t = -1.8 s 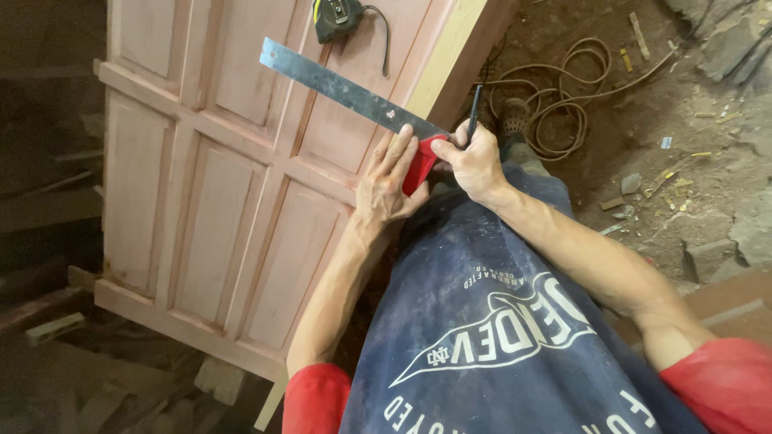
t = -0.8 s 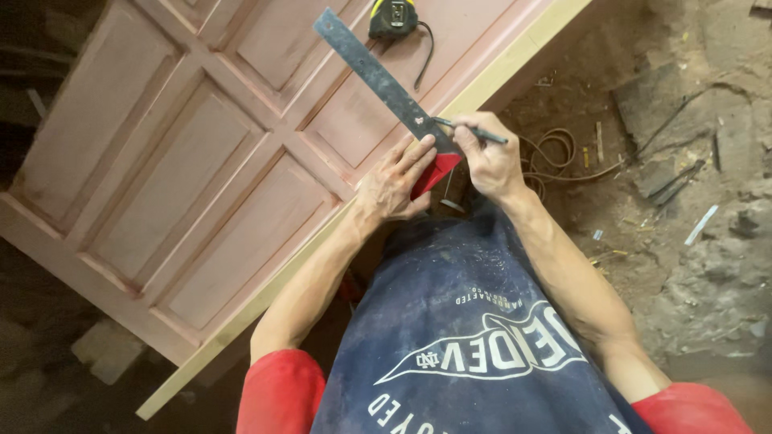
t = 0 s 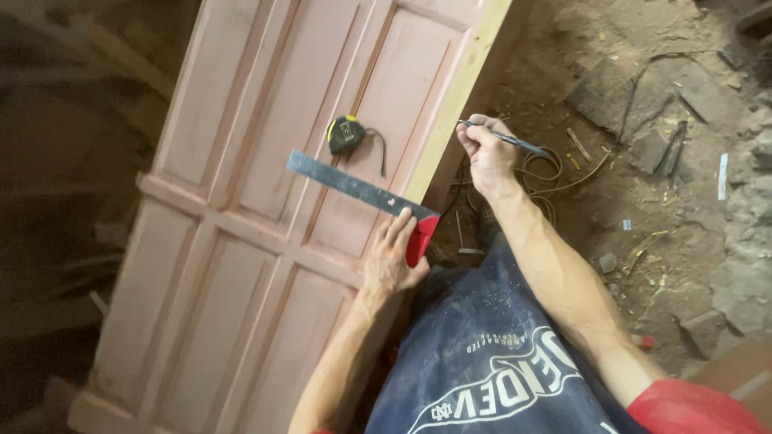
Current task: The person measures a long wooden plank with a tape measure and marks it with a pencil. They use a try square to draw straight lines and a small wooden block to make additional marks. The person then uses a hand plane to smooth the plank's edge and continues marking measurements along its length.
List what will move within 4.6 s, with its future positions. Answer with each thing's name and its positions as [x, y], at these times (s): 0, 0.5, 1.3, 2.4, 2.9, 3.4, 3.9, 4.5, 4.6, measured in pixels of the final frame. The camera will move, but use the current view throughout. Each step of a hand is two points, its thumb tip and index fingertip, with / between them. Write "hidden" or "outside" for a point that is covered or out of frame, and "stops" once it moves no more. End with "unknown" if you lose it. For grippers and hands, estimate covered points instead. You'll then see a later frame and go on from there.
steel try square with red handle: [374, 197] [371, 195] [373, 195] [372, 203] [339, 221] [344, 221] [346, 219] [340, 232] [347, 229]
black pencil: [504, 137] [500, 137] [502, 137] [512, 121] [482, 190] [477, 201] [483, 184] [380, 153] [375, 156]
left hand: [420, 259]/[411, 218] [420, 258]/[412, 218] [421, 258]/[411, 218] [413, 264]/[409, 225] [404, 264]/[372, 239] [396, 264]/[373, 238] [399, 265]/[374, 236] [409, 244]/[369, 229] [413, 243]/[369, 226]
right hand: [474, 126]/[475, 117] [468, 118]/[472, 116] [469, 117]/[473, 119] [466, 129]/[468, 130] [439, 178]/[443, 182] [438, 191]/[441, 193] [436, 191]/[440, 192] [407, 183]/[407, 180] [407, 184]/[406, 181]

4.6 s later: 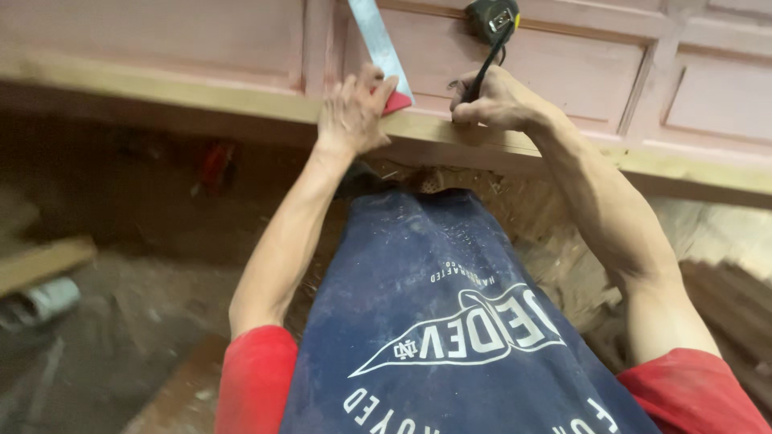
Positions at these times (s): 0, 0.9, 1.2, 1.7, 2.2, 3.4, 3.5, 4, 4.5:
steel try square with red handle: [381, 51] [387, 60] [389, 58] [397, 46] [393, 38] [414, 36] [412, 37] [467, 27] [656, 179]
black pencil: [487, 65] [532, 68] [472, 65] [418, 59] [472, 73] [531, 210] [531, 213] [506, 170] [614, 228]
long pale wooden plank: [482, 136] [482, 136] [482, 136] [482, 136] [482, 136] [482, 136] [482, 136] [482, 136] [500, 135]
left hand: [383, 140]/[393, 81] [378, 135]/[387, 78] [377, 137]/[386, 79] [377, 142]/[393, 79] [376, 144]/[390, 81] [403, 141]/[428, 79] [404, 141]/[430, 79] [435, 141]/[438, 96] [458, 154]/[478, 96]
right hand: [458, 116]/[460, 114] [515, 123]/[511, 121] [472, 116]/[470, 114] [421, 114]/[430, 106] [468, 122]/[465, 116] [538, 171]/[537, 177] [542, 169]/[540, 175] [494, 143]/[475, 128] [643, 208]/[600, 188]

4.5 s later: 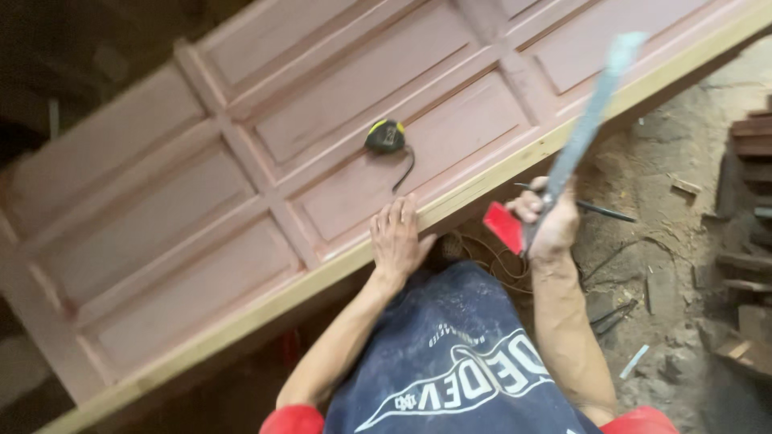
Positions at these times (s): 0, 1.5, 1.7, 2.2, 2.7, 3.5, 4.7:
steel try square with red handle: [569, 157] [409, 175] [421, 168] [413, 88] [389, 90] [426, 101] [426, 101]
black pencil: [581, 204] [438, 199] [450, 201] [430, 113] [426, 113] [418, 113] hidden
long pale wooden plank: [449, 203] [413, 184] [423, 188] [428, 156] [416, 163] [414, 140] [431, 135]
left hand: [430, 238]/[408, 198] [397, 229]/[398, 176] [400, 239]/[396, 187] [384, 200]/[382, 169] [375, 210]/[357, 181] [351, 206]/[336, 187] [518, 282]/[502, 265]
right hand: [580, 180]/[539, 191] [428, 209]/[430, 180] [434, 202]/[443, 177] [428, 108]/[438, 88] [406, 118]/[399, 78] [381, 142]/[382, 134] [671, 304]/[672, 298]

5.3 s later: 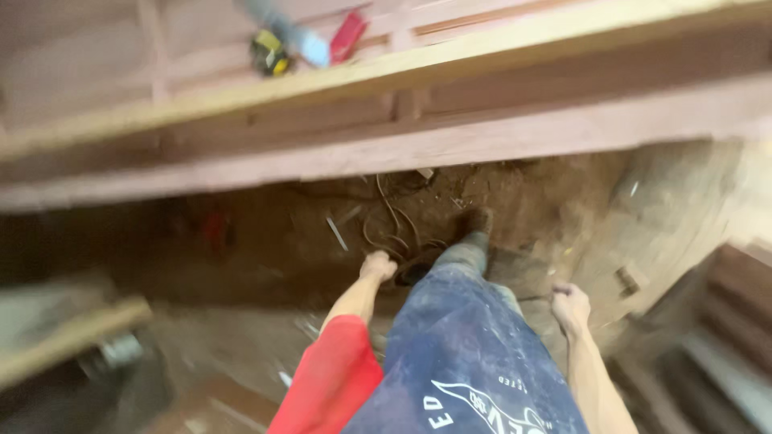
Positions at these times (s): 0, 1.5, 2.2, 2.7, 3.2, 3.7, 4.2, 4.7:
wooden block marking gauge with crossbar: hidden hidden hidden [344, 156] [332, 279] [243, 97] [217, 67] [224, 77]
left hand: [395, 261]/[390, 254] [409, 298]/[409, 300] [352, 217]/[347, 215] [344, 228]/[342, 227] [342, 295]/[347, 286] [280, 138]/[294, 137] [344, 54]/[325, 79] [320, 63]/[315, 89]
right hand: [557, 290]/[554, 283] [423, 189]/[425, 184] [371, 67]/[372, 65] [348, 131]/[349, 142] [336, 251]/[318, 238] [266, 108]/[204, 86] [235, 84]/[182, 58] [234, 95]/[222, 75]

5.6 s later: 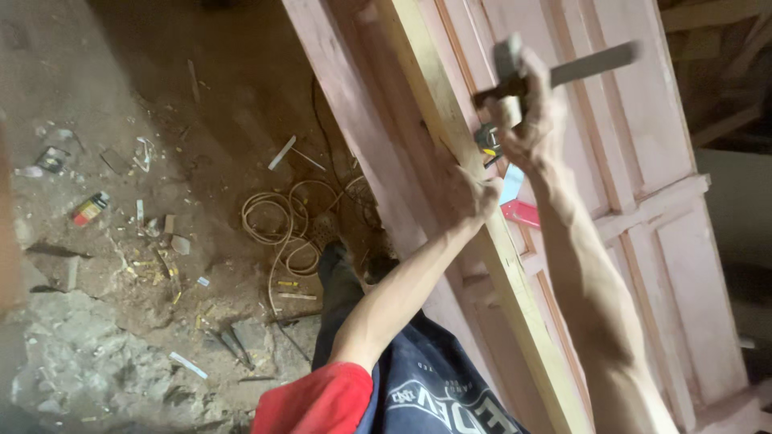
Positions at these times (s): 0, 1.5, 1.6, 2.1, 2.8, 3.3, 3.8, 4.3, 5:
long pale wooden plank: [470, 169] [448, 81] [446, 82] [460, 140] [448, 146] [465, 149] [456, 147] outside outside
wooden block marking gauge with crossbar: [513, 84] outside outside [458, 52] [449, 40] [488, 44] outside outside outside
left hand: [494, 169]/[459, 153] [476, 119]/[434, 106] [476, 120]/[434, 106] [478, 117]/[437, 100] [479, 121]/[444, 99] [475, 122]/[443, 100] [449, 76]/[418, 59] outside outside
right hand: [508, 92]/[527, 50] [412, 18]/outside [404, 3]/outside [441, 84]/[459, 37] [464, 56]/[431, 22] [491, 65]/[484, 14] outside outside outside

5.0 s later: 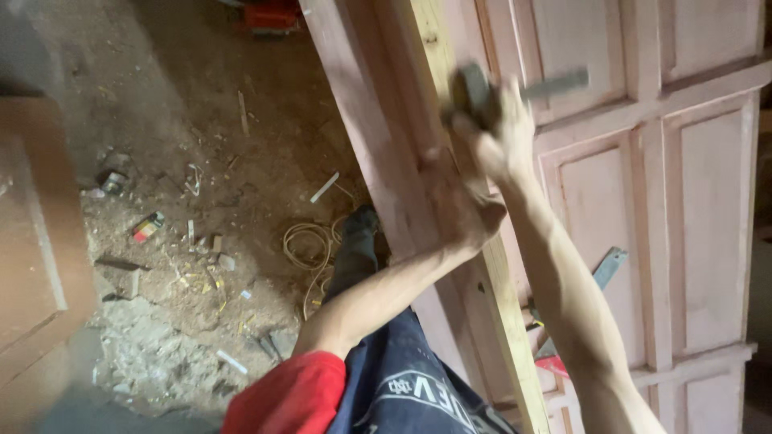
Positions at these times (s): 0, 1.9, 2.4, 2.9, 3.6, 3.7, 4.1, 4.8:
long pale wooden plank: [501, 289] hidden hidden [503, 295] [488, 230] [486, 210] [437, 33] outside
wooden block marking gauge with crossbar: [476, 99] [494, 168] [489, 143] [520, 233] outside outside outside outside
right hand: [459, 108]/[489, 70] [479, 183]/[498, 163] [470, 168]/[495, 132] [502, 255]/[525, 219] outside outside outside outside

